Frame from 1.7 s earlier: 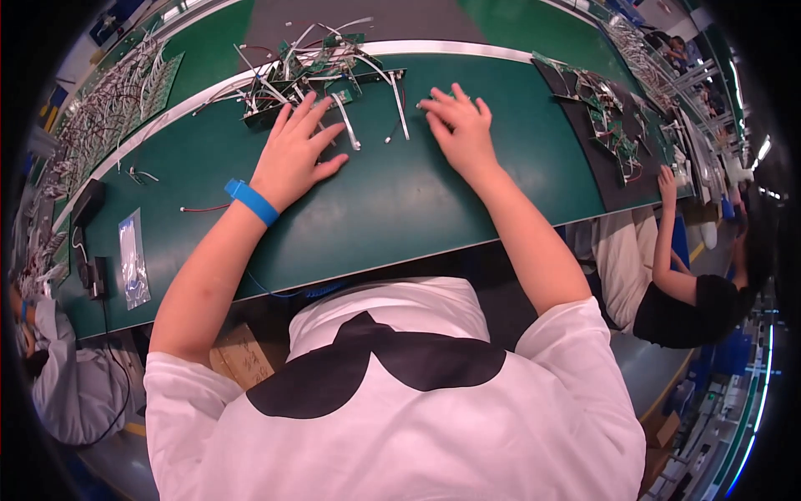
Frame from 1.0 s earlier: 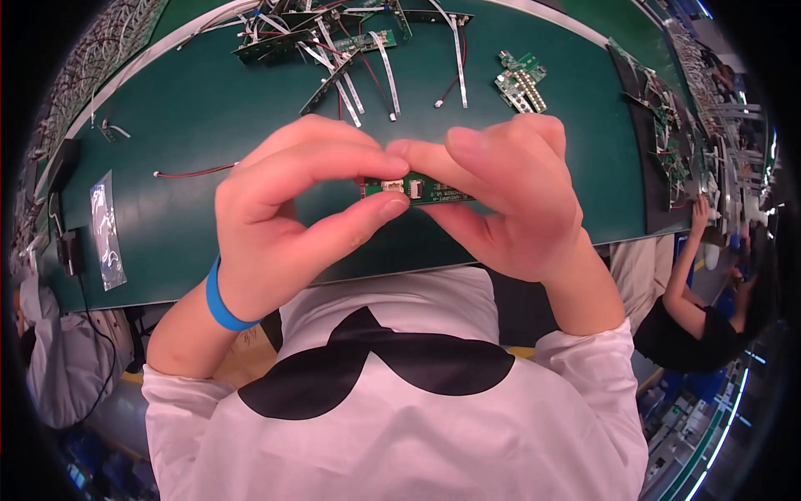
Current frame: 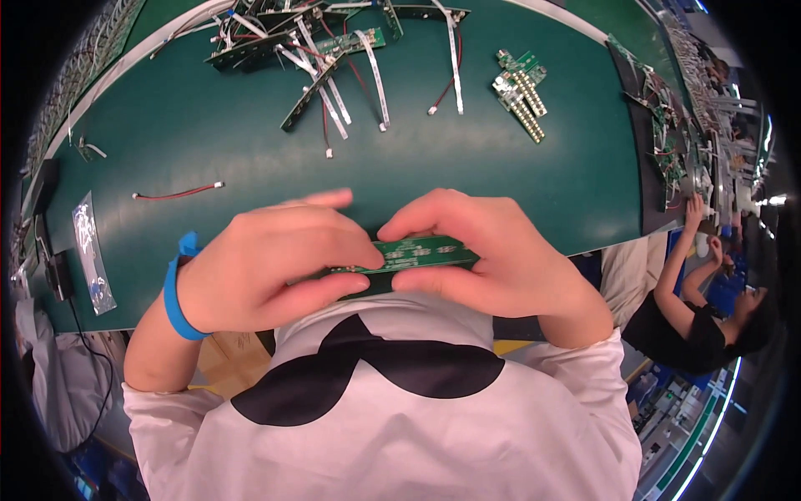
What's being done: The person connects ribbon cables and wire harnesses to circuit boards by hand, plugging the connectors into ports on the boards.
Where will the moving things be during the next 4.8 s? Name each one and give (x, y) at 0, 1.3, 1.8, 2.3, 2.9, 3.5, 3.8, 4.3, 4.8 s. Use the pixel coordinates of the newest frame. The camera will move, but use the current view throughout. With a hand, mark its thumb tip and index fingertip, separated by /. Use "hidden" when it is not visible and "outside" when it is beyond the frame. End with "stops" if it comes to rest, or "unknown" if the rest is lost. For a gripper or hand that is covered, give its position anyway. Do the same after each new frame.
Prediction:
narrow green circuit board with USB port: (407, 256) (309, 74) (331, 85) (352, 146) (355, 170) (366, 171) stops
green circuit board with ribbon cable and red-black wire: (429, 13) (517, 113) (472, 153) (422, 138) (370, 126) (377, 125) (378, 124) stops
left hand: (348, 277)/(363, 264) (244, 130)/(262, 91) (266, 123)/(289, 82) (309, 167)/(325, 130) (318, 170)/(330, 149) (327, 177)/(336, 152) stops
right hand: (410, 275)/(397, 231) (540, 51)/(525, 44) (481, 120)/(475, 120) (411, 152)/(409, 136) (393, 179)/(388, 169) (399, 181)/(394, 174) (401, 180)/(397, 174) (411, 180)/(408, 174) (417, 181)/(414, 176)

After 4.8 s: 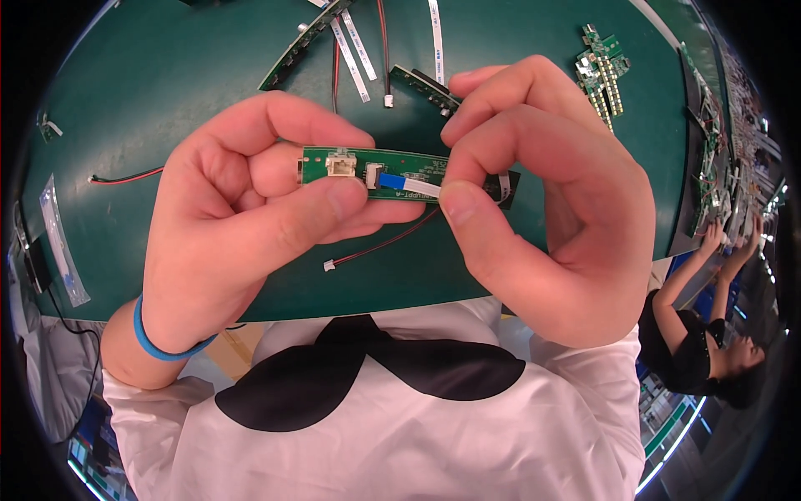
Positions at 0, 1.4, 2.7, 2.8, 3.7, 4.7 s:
narrow green circuit board with USB port: (408, 175) (399, 186) (411, 176) (413, 178) (430, 196) (409, 177)
green circuit board with ribbon cable and red-black wire: (438, 95) (419, 97) (424, 91) (425, 91) (450, 108) (431, 111)
left hand: (339, 179)/(352, 133) (338, 201)/(348, 147) (346, 199)/(358, 146) (349, 204)/(360, 147) (372, 211)/(380, 156) (356, 208)/(374, 128)
right hand: (478, 198)/(479, 193) (444, 203)/(445, 188) (436, 193)/(445, 181) (437, 194)/(447, 179) (438, 200)/(449, 182) (426, 193)/(416, 175)

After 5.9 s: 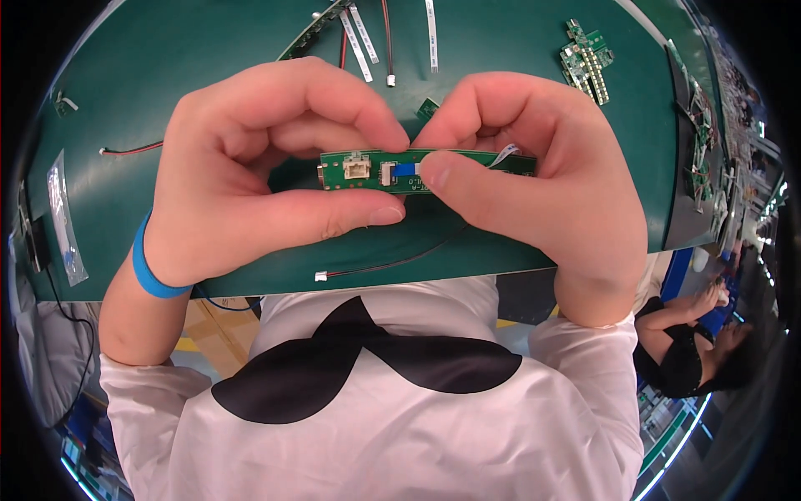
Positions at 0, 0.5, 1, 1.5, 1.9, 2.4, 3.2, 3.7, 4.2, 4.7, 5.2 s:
narrow green circuit board with USB port: (425, 172) (433, 167) (439, 155) (446, 157) (453, 163) (432, 168) (440, 175) (421, 155) (426, 161) (341, 78) (231, 101)
green circuit board with ribbon cable and red-black wire: (429, 111) (435, 108) (431, 105) hidden hidden hidden hidden (443, 85) (452, 100) (464, 121) (447, 136)
left hand: (372, 223)/(378, 126) (381, 228)/(386, 122) (375, 181)/(389, 104) (376, 177)/(387, 112) (377, 175)/(385, 116) (369, 178)/(384, 123) (376, 187)/(396, 132) (371, 169)/(387, 133) (381, 183)/(408, 71) (314, 104)/(353, 18) (222, 124)/(238, 23)
right hand: (433, 181)/(431, 162) (441, 182)/(441, 161) (446, 169)/(443, 150) (437, 167)/(441, 141) (438, 175)/(440, 153) (431, 181)/(432, 164) (431, 192)/(444, 175) (422, 173)/(430, 158) (439, 165)/(439, 149) (502, 233)/(512, 188) (371, 254)/(359, 246)

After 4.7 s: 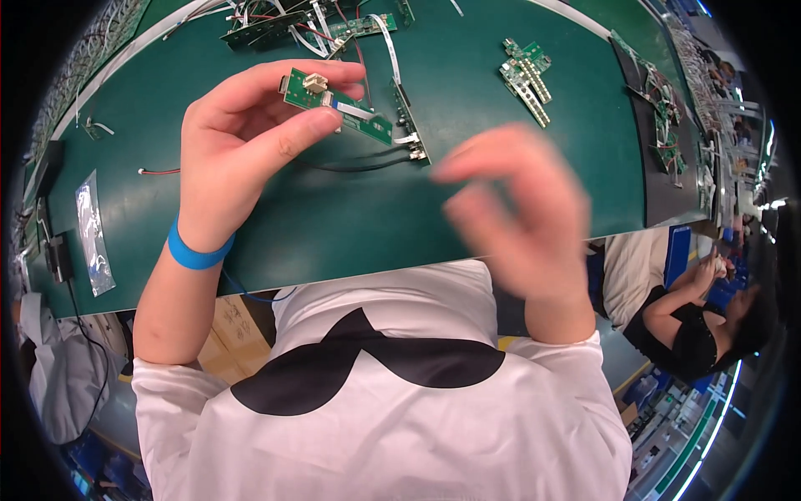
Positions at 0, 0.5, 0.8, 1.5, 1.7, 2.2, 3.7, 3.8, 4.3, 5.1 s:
narrow green circuit board with USB port: (338, 106) (275, 120) (290, 167) (319, 269) (328, 260) (348, 271) (349, 245) (349, 240) (353, 244) (288, 232)
green circuit board with ribbon cable and red-black wire: (412, 123) (408, 139) (401, 251) (420, 243) (425, 241) (440, 235) (413, 210) (413, 205) (419, 201) (405, 210)
left hand: (324, 121)/(342, 71) (269, 134)/(279, 74) (281, 180)/(284, 112) (347, 350)/(331, 225) (347, 329)/(335, 223) (357, 323)/(354, 223) (359, 321)/(355, 206) (360, 326)/(360, 209) (353, 295)/(350, 209) (229, 215)/(284, 143)
right hand: (455, 196)/(452, 161) (369, 242)/(358, 231) (450, 206)/(441, 191) (392, 264)/(385, 252) (396, 264)/(386, 246) (408, 276)/(394, 248) (392, 254)/(400, 219) (394, 255)/(401, 217) (399, 248)/(395, 218) (404, 242)/(422, 108)

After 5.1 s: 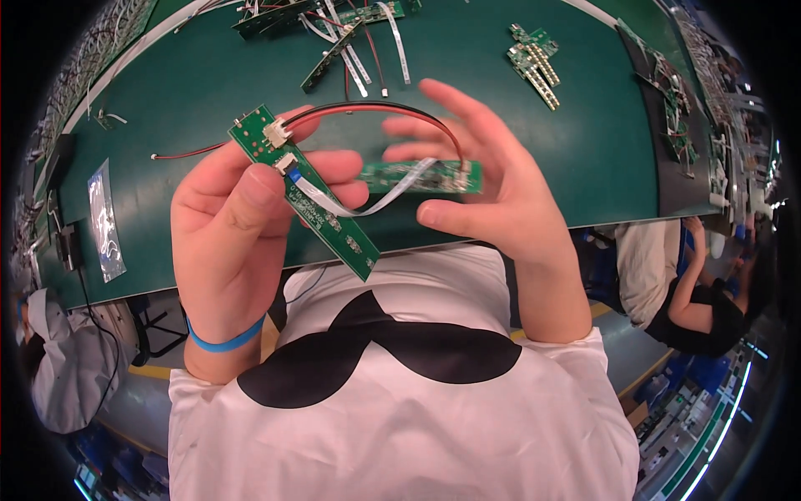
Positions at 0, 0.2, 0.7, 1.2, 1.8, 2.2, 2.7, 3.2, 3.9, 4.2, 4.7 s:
narrow green circuit board with USB port: (304, 194) (283, 217) (323, 210) (651, 163) (673, 127) hidden hidden hidden hidden hidden hidden
green circuit board with ribbon cable and red-black wire: (422, 177) (454, 236) (574, 254) (693, 212) (696, 167) hidden hidden hidden hidden hidden hidden
pile of wired circuit board assemblies: (673, 110) (673, 110) (673, 110) (673, 110) (673, 110) (673, 110) (677, 107) (684, 110) (694, 113) (685, 108) (702, 121)
pair of circuit boards joined by cables: hidden hidden hidden (643, 61) (643, 61) (643, 61) (643, 61) (643, 61) (650, 58) (667, 86) hidden
left hand: (246, 171)/(302, 112) (212, 208)/(261, 126) (269, 224)/(299, 122) (422, 172)/(431, 141) (418, 168)/(425, 150) (534, 205)/(546, 180) (648, 177)/(661, 145) (651, 171)/(657, 146) (650, 167)/(656, 143) unknown
right hand: (421, 212)/(435, 84) (438, 260)/(436, 110) (567, 241)/(529, 161) (702, 194)/(696, 182) (708, 167)/(710, 166) (661, 146)/(696, 150) (660, 120)/(676, 119) (677, 126)/(689, 125) (652, 74)/(654, 83) (675, 107)/(675, 114) (675, 78)/(675, 81)

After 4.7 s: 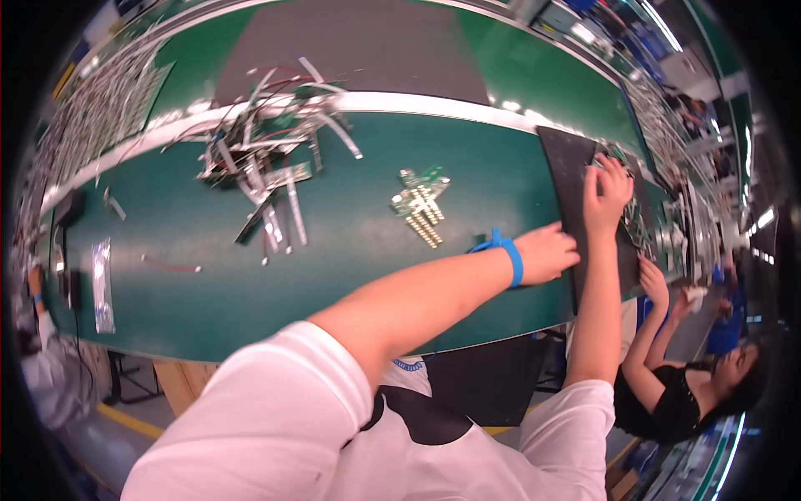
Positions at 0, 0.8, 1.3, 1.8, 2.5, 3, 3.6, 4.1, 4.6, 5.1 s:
green circuit board with ribbon cable and red-black wire: hidden (325, 175) (541, 251) (469, 285) hidden hidden hidden (329, 320) (326, 307) (322, 287)
narrow green circuit board with USB port: hidden hidden (432, 191) (371, 215) (262, 266) (261, 273) (292, 302) (289, 315) (272, 281) (279, 250)
left hand: (559, 278)/(566, 262) (298, 239)/(297, 224) (434, 212)/(431, 191) (378, 221)/(359, 201) (281, 240)/(281, 261) (229, 260)/(227, 244) (258, 316)/(272, 312) (255, 330)/(266, 329) (259, 283)/(258, 254) (252, 258)/(266, 242)
right hand: (589, 168)/(591, 170) (368, 118)/(367, 110) (627, 183)/(611, 168) (513, 213)/(503, 218) (292, 265)/(277, 239) (283, 269)/(291, 272) (293, 293)/(307, 296) (285, 300)/(300, 307) (281, 279)/(298, 281) (313, 248)/(314, 251)

